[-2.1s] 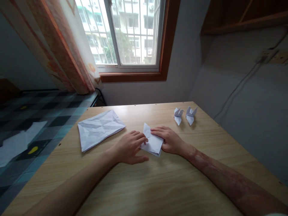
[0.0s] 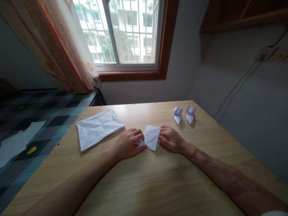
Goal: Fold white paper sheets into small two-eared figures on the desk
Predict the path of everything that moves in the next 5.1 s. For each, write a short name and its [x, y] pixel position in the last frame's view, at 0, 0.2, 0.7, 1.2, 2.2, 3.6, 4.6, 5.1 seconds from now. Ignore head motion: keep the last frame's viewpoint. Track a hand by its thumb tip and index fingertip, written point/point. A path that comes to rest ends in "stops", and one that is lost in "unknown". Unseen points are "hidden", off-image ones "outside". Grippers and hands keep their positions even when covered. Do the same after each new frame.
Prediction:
white folded origami paper: [151, 137] [150, 137] [146, 140] [146, 142] [149, 142] [151, 149] [151, 149] [148, 150]
left hand: [147, 146]/[144, 142] [147, 146]/[144, 144] [142, 135]/[140, 132] [143, 136]/[141, 131] [142, 138]/[139, 137] [146, 145]/[148, 145] [149, 147]/[152, 137] [146, 140]/[151, 136]
right hand: [157, 137]/[160, 144] [155, 137]/[160, 142] [156, 135]/[159, 136] [155, 137]/[156, 135] [156, 136]/[155, 129] [155, 138]/[155, 133] [154, 142]/[151, 136] [154, 141]/[148, 137]

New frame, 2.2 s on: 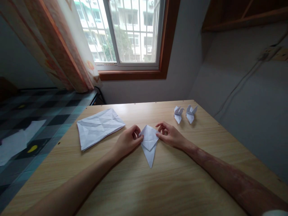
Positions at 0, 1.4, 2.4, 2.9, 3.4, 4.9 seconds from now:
white folded origami paper: [149, 142] [151, 148] [151, 149] [149, 149] [150, 148] [148, 135]
left hand: [142, 137]/[140, 137] [146, 144]/[149, 145] [149, 146]/[153, 136] [147, 140]/[152, 135] [146, 146]/[152, 144] [147, 155]/[156, 140]
right hand: [156, 135]/[156, 129] [156, 138]/[156, 132] [154, 142]/[151, 135] [154, 140]/[149, 136] [154, 138]/[148, 131] [157, 138]/[151, 126]

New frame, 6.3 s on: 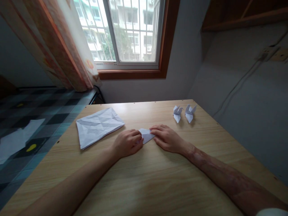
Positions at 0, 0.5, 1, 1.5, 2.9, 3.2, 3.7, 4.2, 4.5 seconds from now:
left hand: [143, 140]/[142, 143] [144, 142]/[145, 134] [143, 142]/[145, 135] [144, 141]/[147, 133] [143, 140]/[148, 132] [143, 140]/[146, 132] [137, 140]/[143, 131] [138, 136]/[140, 136] [140, 135]/[141, 136]
right hand: [155, 139]/[148, 135] [155, 136]/[155, 138] [158, 133]/[156, 132] [156, 136]/[155, 134] [156, 133]/[156, 136] [156, 134]/[154, 134] [154, 137]/[154, 127] [154, 139]/[156, 129] [154, 142]/[154, 130]

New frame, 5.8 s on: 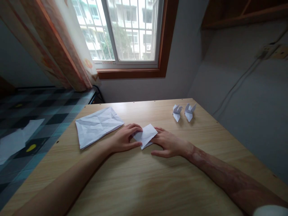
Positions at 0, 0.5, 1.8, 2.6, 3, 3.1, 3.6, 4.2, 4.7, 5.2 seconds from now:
left hand: [142, 144]/[144, 133] [142, 145]/[141, 133] [141, 140]/[142, 136] [143, 143]/[143, 137] [142, 140]/[141, 138] [141, 140]/[140, 139] [141, 139]/[140, 141] [142, 136]/[143, 138] [142, 135]/[145, 136] [143, 136]/[145, 135]
right hand: [152, 155]/[142, 142] [152, 157]/[141, 140] [152, 145]/[147, 143] [151, 150]/[143, 141] [151, 150]/[146, 144] [152, 146]/[148, 142] [158, 128]/[154, 126] [155, 131]/[154, 132] [153, 135]/[148, 135] [153, 137]/[145, 135]

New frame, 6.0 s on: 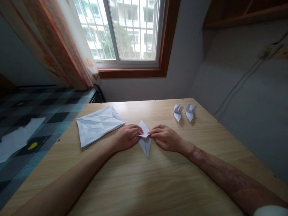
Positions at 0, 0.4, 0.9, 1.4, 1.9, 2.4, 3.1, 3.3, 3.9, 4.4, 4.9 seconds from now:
left hand: [141, 137]/[142, 136] [141, 138]/[142, 138] [144, 151]/[146, 135] [142, 162]/[146, 136] [142, 139]/[145, 138] [141, 134]/[138, 134] [143, 139]/[145, 133] [144, 143]/[148, 132] [145, 152]/[149, 132] [142, 149]/[147, 135] [141, 154]/[148, 134]
right hand: [155, 139]/[147, 140] [156, 139]/[150, 139] [151, 148]/[149, 142] [150, 149]/[148, 140] [151, 141]/[149, 141] [154, 135]/[155, 134] [152, 139]/[145, 132] [151, 141]/[144, 131] [150, 144]/[145, 129] [151, 147]/[147, 132] [151, 138]/[148, 131]

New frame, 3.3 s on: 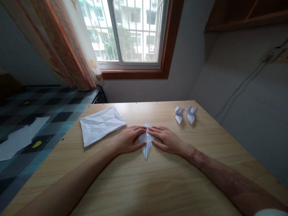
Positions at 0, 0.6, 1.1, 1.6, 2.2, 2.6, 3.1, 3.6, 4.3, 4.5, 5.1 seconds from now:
white folded origami paper: [147, 140] [147, 140] [148, 140] [147, 139] [148, 134] [148, 131] [147, 127] [148, 132] [147, 129] stops
left hand: [145, 144]/[149, 133] [146, 153]/[151, 133] [143, 150]/[148, 136] [142, 155]/[150, 136] [141, 135]/[145, 134] [147, 138]/[148, 138] [145, 131]/[145, 132] [146, 132]/[146, 133] [143, 129]/[137, 126] [143, 129]/[137, 125] [146, 133]/[145, 131]
right hand: [152, 142]/[146, 132] [152, 145]/[147, 131] [152, 148]/[148, 134] [152, 139]/[150, 133] [152, 144]/[148, 133] [156, 134]/[156, 138] [153, 137]/[150, 130] [154, 138]/[151, 124] [154, 138]/[151, 122] [154, 139]/[151, 122] [155, 136]/[153, 126]

